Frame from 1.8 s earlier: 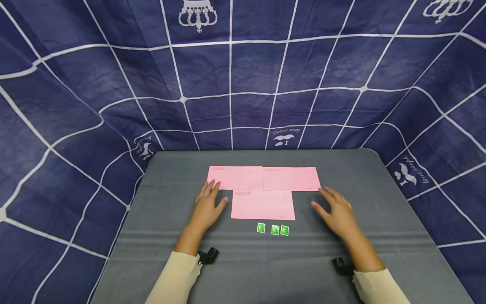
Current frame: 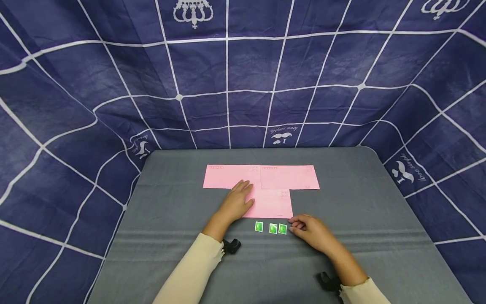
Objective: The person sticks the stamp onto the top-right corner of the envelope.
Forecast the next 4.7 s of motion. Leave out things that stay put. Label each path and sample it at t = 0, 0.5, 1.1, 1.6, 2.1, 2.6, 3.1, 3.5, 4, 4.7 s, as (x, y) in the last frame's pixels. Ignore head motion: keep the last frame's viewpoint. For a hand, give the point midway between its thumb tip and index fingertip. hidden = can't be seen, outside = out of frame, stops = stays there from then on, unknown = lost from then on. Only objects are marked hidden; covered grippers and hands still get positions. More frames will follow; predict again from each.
green postage stamp: (283, 229) (283, 229) (283, 229) (283, 228) (284, 228) (284, 227) (284, 224) (283, 217) (283, 211) (283, 205)
left hand: (250, 194) (256, 193) (262, 196) stops
right hand: (289, 230) (286, 231) (284, 232) (285, 233) (286, 230) (289, 229) (289, 226) (288, 219) (286, 212) (287, 205)

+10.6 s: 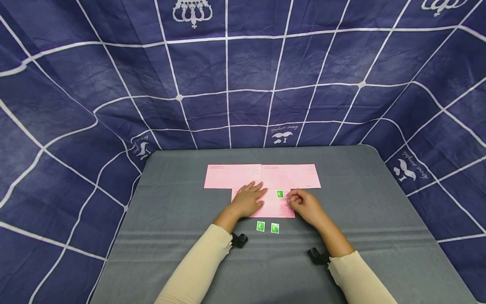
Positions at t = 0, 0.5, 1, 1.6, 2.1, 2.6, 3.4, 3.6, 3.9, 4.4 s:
green postage stamp: (275, 228) (275, 228) (275, 228) (275, 228) (276, 228) (276, 229) (279, 222) (282, 218) (283, 214) (287, 209)
right hand: (287, 203) (284, 215) (281, 226) (278, 229) (278, 230) (279, 231) (280, 222) (283, 216) (286, 214) (289, 210)

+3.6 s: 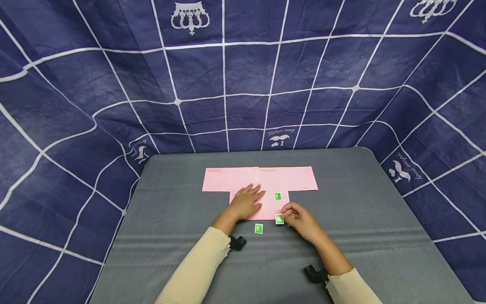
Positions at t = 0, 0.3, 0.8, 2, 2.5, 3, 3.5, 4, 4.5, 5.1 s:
green postage stamp: (279, 220) (281, 215) (285, 210) (292, 197) (296, 191) (299, 187) (301, 182) (302, 177) (304, 174) (304, 172)
right hand: (280, 218) (283, 216) (287, 211) (294, 196) (298, 191) (301, 186) (303, 181) (305, 176) (306, 172) (306, 170)

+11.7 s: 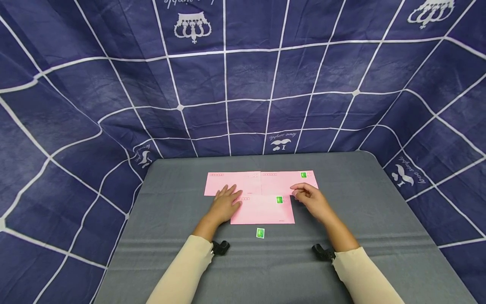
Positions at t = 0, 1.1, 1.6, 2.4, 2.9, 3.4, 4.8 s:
right hand: (292, 193) (270, 219) (264, 229) (263, 233) (262, 235) (263, 234) (263, 230)

